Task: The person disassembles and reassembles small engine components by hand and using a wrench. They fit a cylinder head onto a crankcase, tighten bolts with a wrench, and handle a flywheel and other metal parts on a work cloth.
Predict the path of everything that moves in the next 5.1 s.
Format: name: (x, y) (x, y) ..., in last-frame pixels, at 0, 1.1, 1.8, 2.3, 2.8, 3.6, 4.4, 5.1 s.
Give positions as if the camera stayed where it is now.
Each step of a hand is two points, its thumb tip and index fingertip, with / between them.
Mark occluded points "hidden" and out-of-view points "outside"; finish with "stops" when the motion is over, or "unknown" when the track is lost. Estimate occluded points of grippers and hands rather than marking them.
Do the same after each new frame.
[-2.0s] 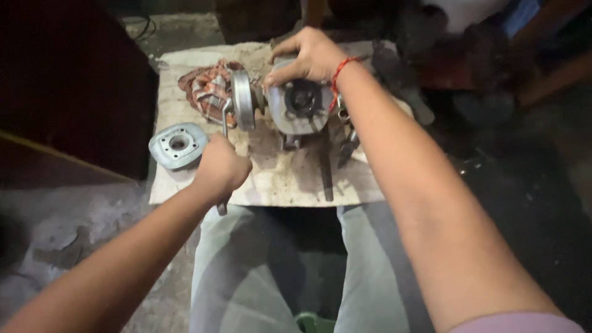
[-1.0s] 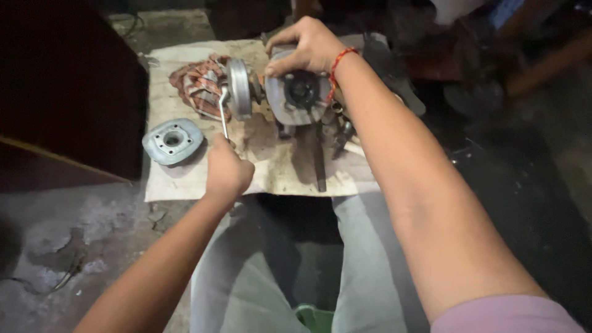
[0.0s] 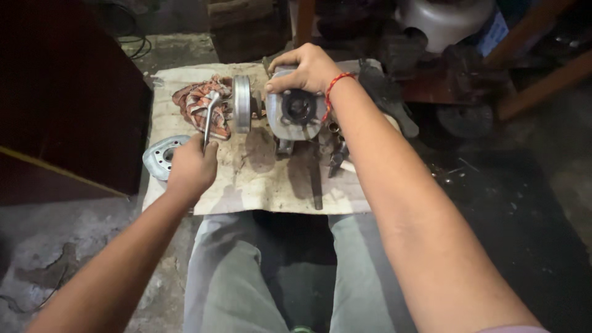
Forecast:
silver ring wrench: (206, 137) (213, 120) (226, 142) (228, 147) (230, 161) (225, 164) (218, 162) (188, 139)
small engine with flywheel and finned cylinder: (281, 107) (285, 104) (285, 107) (285, 107) (286, 108) (276, 106) (282, 109) (300, 109)
left hand: (216, 138)/(210, 144) (226, 136)/(216, 135) (241, 162)/(230, 170) (246, 172)/(235, 178) (250, 189)/(232, 181) (249, 190)/(231, 187) (228, 169)/(222, 182) (204, 137)/(203, 153)
right hand: (272, 91)/(275, 73) (276, 85)/(278, 70) (279, 92)/(279, 72) (279, 93)/(276, 74) (281, 95)/(279, 78) (266, 89)/(263, 72) (267, 90)/(270, 70) (300, 89)/(299, 73)

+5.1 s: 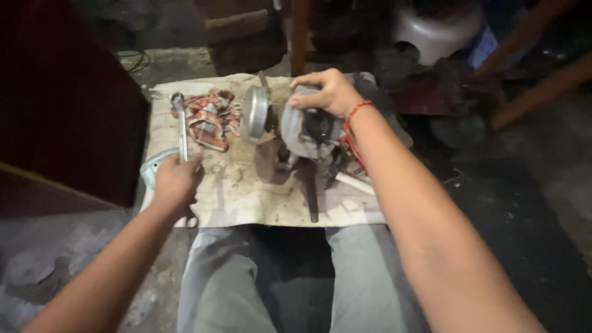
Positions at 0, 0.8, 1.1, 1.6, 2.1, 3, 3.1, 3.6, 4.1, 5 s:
silver ring wrench: (183, 155) (230, 98) (246, 98) (266, 77) (305, 82) (350, 67) (348, 58) (333, 48) (333, 59) (331, 61)
small engine with flywheel and finned cylinder: (294, 125) (280, 120) (288, 128) (291, 137) (290, 134) (294, 126) stops
left hand: (199, 154)/(198, 169) (249, 90)/(258, 94) (273, 95)/(267, 92) (283, 108)/(259, 83) (282, 150)/(276, 70) (282, 138)/(282, 62) (282, 137)/(282, 62) (284, 141)/(281, 63) (294, 138)/(268, 63) (305, 183)/(333, 168)
right hand: (294, 106)/(293, 91) (315, 124)/(314, 109) (318, 130)/(320, 119) (248, 73)/(263, 69) (322, 49)/(306, 49) (294, 74)/(307, 78) (294, 72)/(306, 74) (293, 77)/(301, 72) (304, 84)/(310, 78) (303, 86)/(326, 65)

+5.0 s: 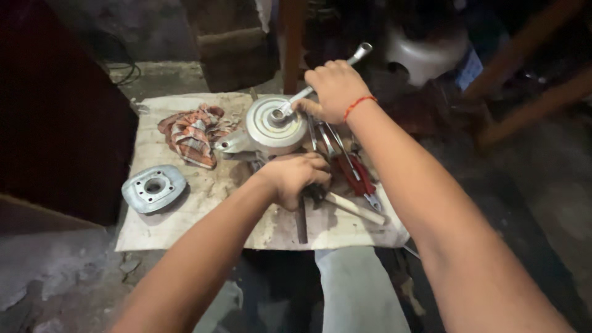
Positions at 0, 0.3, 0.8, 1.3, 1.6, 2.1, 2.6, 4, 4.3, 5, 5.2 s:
silver ring wrench: (321, 81) (323, 83) (321, 84) (325, 86) (329, 88) (329, 86) (324, 89) (325, 87) (323, 90) (330, 91) (328, 95)
left hand: (295, 202)/(323, 188) (295, 201)/(322, 188) (298, 205)/(331, 183) (293, 199)/(319, 191) (291, 201)/(319, 193) (291, 205)/(318, 198) (290, 211)/(323, 180) (276, 218)/(306, 174) (288, 211)/(319, 187) (285, 209)/(298, 201) (290, 215)/(302, 203)
right hand: (294, 106)/(317, 85) (295, 107)/(320, 87) (306, 100)/(317, 89) (310, 95)/(336, 82) (315, 95)/(338, 82) (316, 93)/(335, 82) (322, 94)/(336, 88) (314, 96)/(331, 88) (313, 99)/(331, 88) (314, 96)/(336, 89) (313, 102)/(335, 91)

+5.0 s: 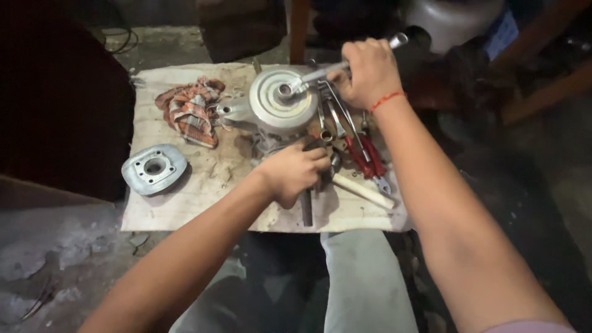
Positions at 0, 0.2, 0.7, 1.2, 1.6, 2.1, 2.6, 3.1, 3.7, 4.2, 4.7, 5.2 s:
silver ring wrench: (339, 66) (337, 70) (335, 60) (335, 65) (337, 60) (333, 61) (339, 72) (341, 93) (334, 82) (339, 89) (339, 102) (330, 101)
small engine with flywheel and finned cylinder: (285, 128) (284, 134) (283, 120) (282, 125) (283, 120) (276, 118) (277, 119) (273, 115) (266, 116) (266, 109) (267, 121) (265, 119)
left hand: (287, 197)/(302, 188) (292, 203)/(306, 191) (317, 172)/(323, 154) (318, 169)/(314, 156) (303, 126)/(286, 134) (308, 113)/(234, 89) (301, 138)/(250, 114) (289, 165)/(241, 109) (282, 166)/(240, 123) (261, 150)/(212, 109) (246, 136)/(226, 124) (238, 129)/(231, 124)
right hand: (321, 72)/(347, 64) (320, 79)/(345, 65) (331, 65)/(348, 61) (329, 66)/(348, 56) (327, 67)/(349, 60) (330, 67)/(348, 73) (331, 75)/(347, 79) (338, 96)/(359, 108) (332, 87)/(352, 96) (338, 91)/(358, 111) (338, 99)/(360, 125) (327, 103)/(356, 125)

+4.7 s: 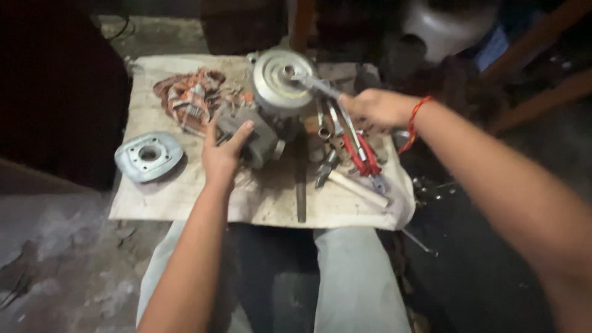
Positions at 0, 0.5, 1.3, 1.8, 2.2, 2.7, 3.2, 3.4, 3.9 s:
silver ring wrench: (342, 97) (334, 95) (348, 109) (348, 102) (341, 105) (352, 101) (338, 110) (337, 115) (338, 125)
small engine with flywheel and finned cylinder: (269, 111) (267, 110) (270, 111) (270, 108) (268, 107) (275, 98) (271, 105) stops
left hand: (248, 125)/(227, 112) (240, 117)/(232, 112) (238, 116)/(229, 111) (209, 128)/(204, 122) (276, 153)/(238, 91) (261, 141)/(261, 85) (271, 139)/(253, 100) stops
right hand: (341, 94)/(360, 122) (331, 97)/(358, 120) (365, 117)/(373, 141) (365, 108)/(378, 135) (360, 110)/(371, 138) (367, 108)/(379, 133) (362, 122)/(371, 142) (361, 131)/(363, 150) (362, 146)/(362, 162)

